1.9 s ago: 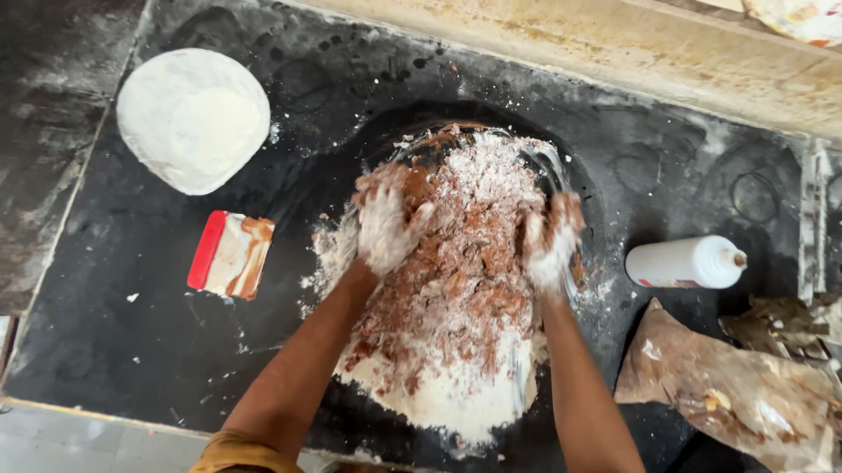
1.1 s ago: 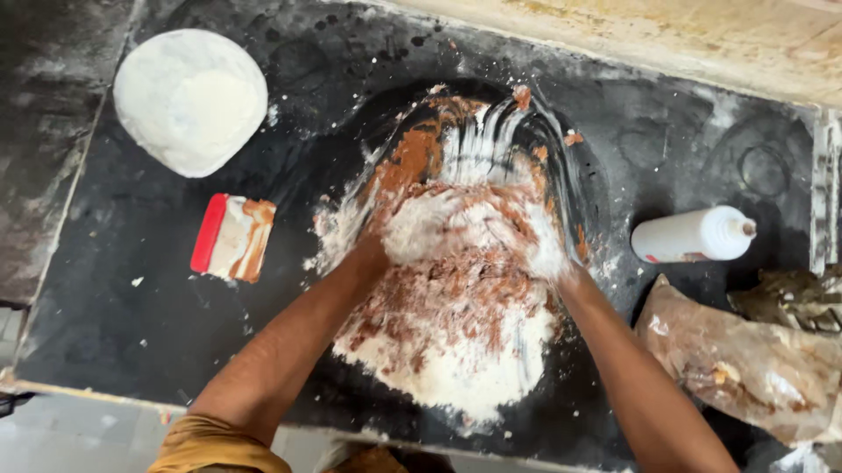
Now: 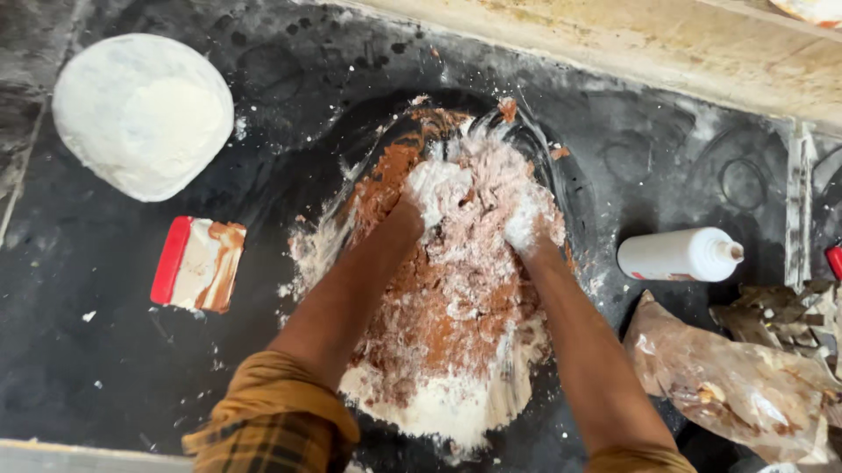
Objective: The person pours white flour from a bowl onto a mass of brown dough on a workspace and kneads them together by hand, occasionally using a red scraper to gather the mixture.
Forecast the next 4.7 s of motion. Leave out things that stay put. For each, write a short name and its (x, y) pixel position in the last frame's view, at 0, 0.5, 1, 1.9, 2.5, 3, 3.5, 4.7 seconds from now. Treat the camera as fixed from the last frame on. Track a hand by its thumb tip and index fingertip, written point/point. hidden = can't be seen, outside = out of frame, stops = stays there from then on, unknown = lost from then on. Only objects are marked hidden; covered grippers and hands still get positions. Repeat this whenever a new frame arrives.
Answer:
mass of brown dough: (454, 256) (462, 255) (455, 267) (472, 220) (473, 239) (461, 241) (450, 231) (467, 280)
left hand: (465, 206)/(470, 171) (443, 251)/(455, 221) (437, 399)/(443, 319) (436, 241)/(467, 203) (423, 241)/(427, 232) (404, 218)/(363, 169) (447, 135)/(426, 75) (430, 307)/(471, 247)
right hand: (485, 206)/(503, 172) (489, 288)/(496, 241) (439, 380)/(445, 334) (495, 255)/(490, 218) (536, 253)/(523, 247) (571, 206)/(586, 192) (496, 99)/(494, 87) (497, 293)/(503, 261)

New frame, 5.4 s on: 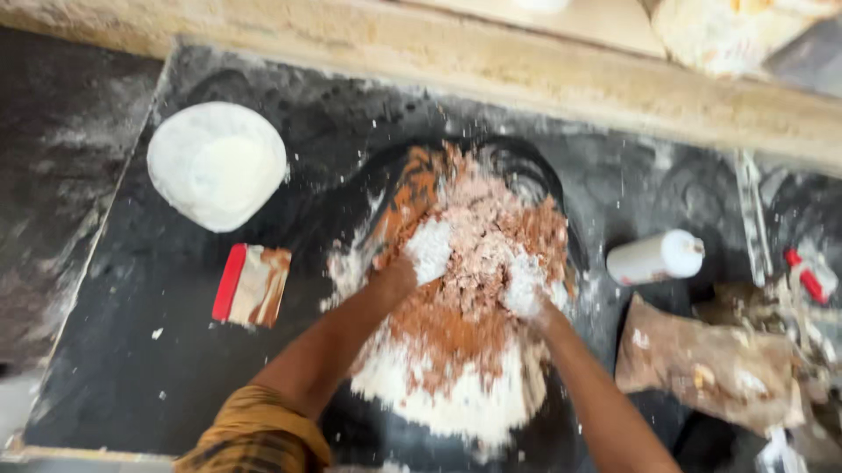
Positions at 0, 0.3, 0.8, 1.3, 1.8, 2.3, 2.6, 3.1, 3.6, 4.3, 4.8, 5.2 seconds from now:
left hand: (442, 262)/(445, 244) (437, 295)/(447, 251) (440, 309)/(456, 261) (436, 253)/(430, 227) (425, 299)/(429, 261) (440, 281)/(440, 251) (463, 311)/(471, 262) (454, 273)/(473, 247) (449, 263)/(473, 225) (469, 238)/(468, 218) (434, 216)/(441, 211) (432, 217)/(475, 219)
right hand: (500, 280)/(500, 242) (524, 307)/(513, 298) (545, 262)/(552, 247) (495, 225)/(489, 211) (535, 311)/(537, 287) (468, 298)/(486, 277) (478, 305)/(517, 264) (487, 268)/(485, 259) (500, 269)/(500, 243) (469, 290)/(475, 271) (484, 298)/(488, 274) (481, 263)/(486, 248)

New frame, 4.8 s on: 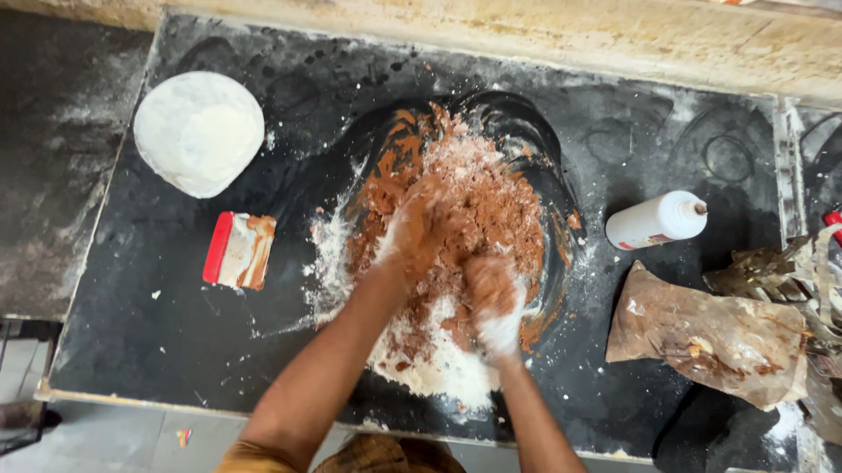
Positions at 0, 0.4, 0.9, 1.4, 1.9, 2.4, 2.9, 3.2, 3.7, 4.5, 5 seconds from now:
white plastic flour bowl: (199, 134) (199, 134) (199, 134) (199, 134) (199, 134) (199, 134) (199, 134) (204, 140) (335, 148) (473, 191) (450, 186)
left hand: (423, 190)/(435, 185) (413, 192)/(463, 192) (393, 179)/(452, 176) (393, 187)/(467, 186) (450, 216)/(488, 218) (436, 235)/(441, 214) (171, 157)/(178, 186) (196, 162)/(201, 177) (299, 167)/(282, 132) (388, 186)/(393, 143) (390, 176)/(387, 161)
right hand: (475, 276)/(483, 250) (465, 239)/(470, 224) (463, 281)/(462, 280) (481, 257)/(479, 238) (486, 248)/(476, 241) (507, 252)/(512, 249) (507, 279)/(513, 269) (530, 283)/(534, 275) (523, 301)/(531, 294) (533, 295)/(537, 288) (529, 286)/(534, 278)

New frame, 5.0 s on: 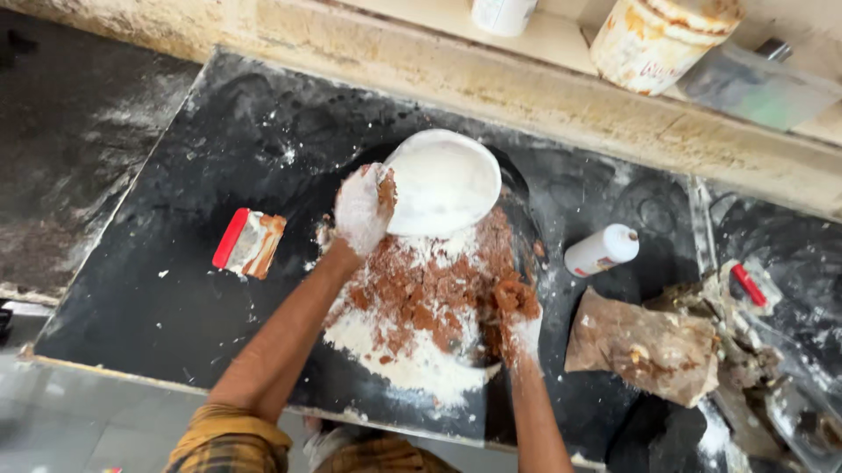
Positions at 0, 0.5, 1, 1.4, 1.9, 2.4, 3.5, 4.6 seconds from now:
white plastic flour bowl: (438, 183) (444, 251) outside outside hidden hidden hidden hidden
left hand: (389, 182)/(386, 173) (405, 261)/(405, 255) (371, 286)/(369, 300) outside outside outside outside outside
right hand: (497, 288)/(500, 283) (468, 293)/(482, 280) outside outside unknown

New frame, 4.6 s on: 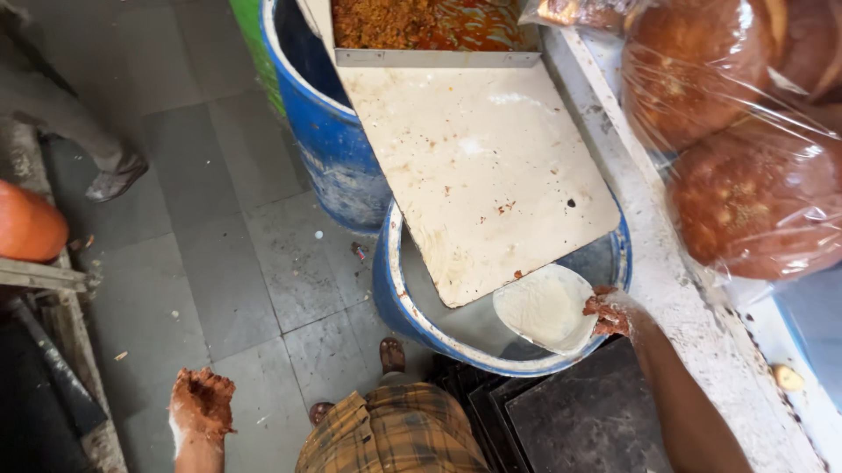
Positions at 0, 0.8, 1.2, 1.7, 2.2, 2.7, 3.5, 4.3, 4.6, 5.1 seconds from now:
white plastic flour bowl: (547, 310) (554, 342) (301, 426) hidden hidden hidden hidden hidden hidden hidden
left hand: (182, 371)/(191, 384) outside outside outside outside unknown
right hand: (584, 299)/(580, 292) (563, 351)/(565, 331) (365, 369)/(356, 349) outside unknown

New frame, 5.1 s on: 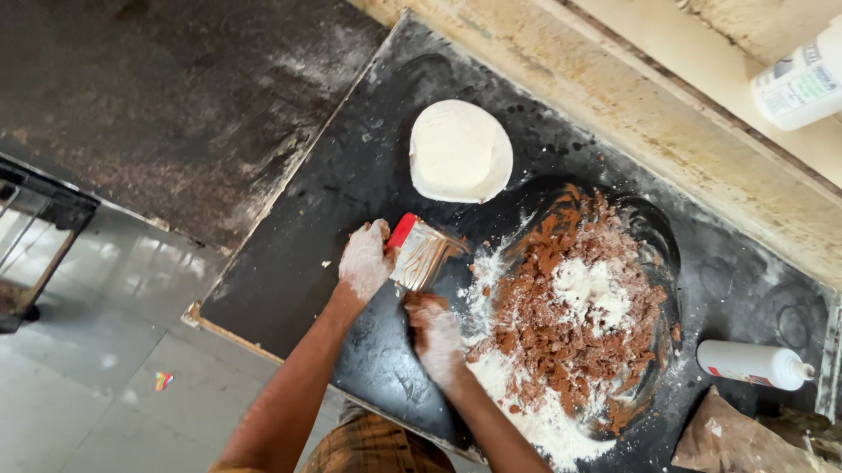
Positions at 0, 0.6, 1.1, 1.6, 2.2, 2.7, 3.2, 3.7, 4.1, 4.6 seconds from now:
red-handled dough scraper: (417, 254) (379, 243) (372, 233) stops
mass of brown dough: (579, 309) (579, 309) (579, 309) (579, 309) (556, 301) (547, 311) (548, 306) (538, 316) (550, 300) (550, 300)
left hand: (394, 250)/(385, 237) (360, 243)/(355, 222) (351, 265)/(356, 272) (393, 281)/(398, 285) (551, 241)/(546, 215) (576, 270)/(575, 241) (553, 352)/(570, 298) (566, 266)/(564, 228) (552, 296)/(551, 262) (560, 298)/(551, 289)
right hand: (426, 312)/(415, 300) (446, 237)/(438, 217) (462, 267)/(458, 268) (528, 330)/(518, 317) (647, 292)/(651, 284) (581, 278)/(575, 248) (541, 351)/(564, 301) (576, 264)/(593, 238) (587, 296)/(590, 270) (563, 314)/(575, 292)

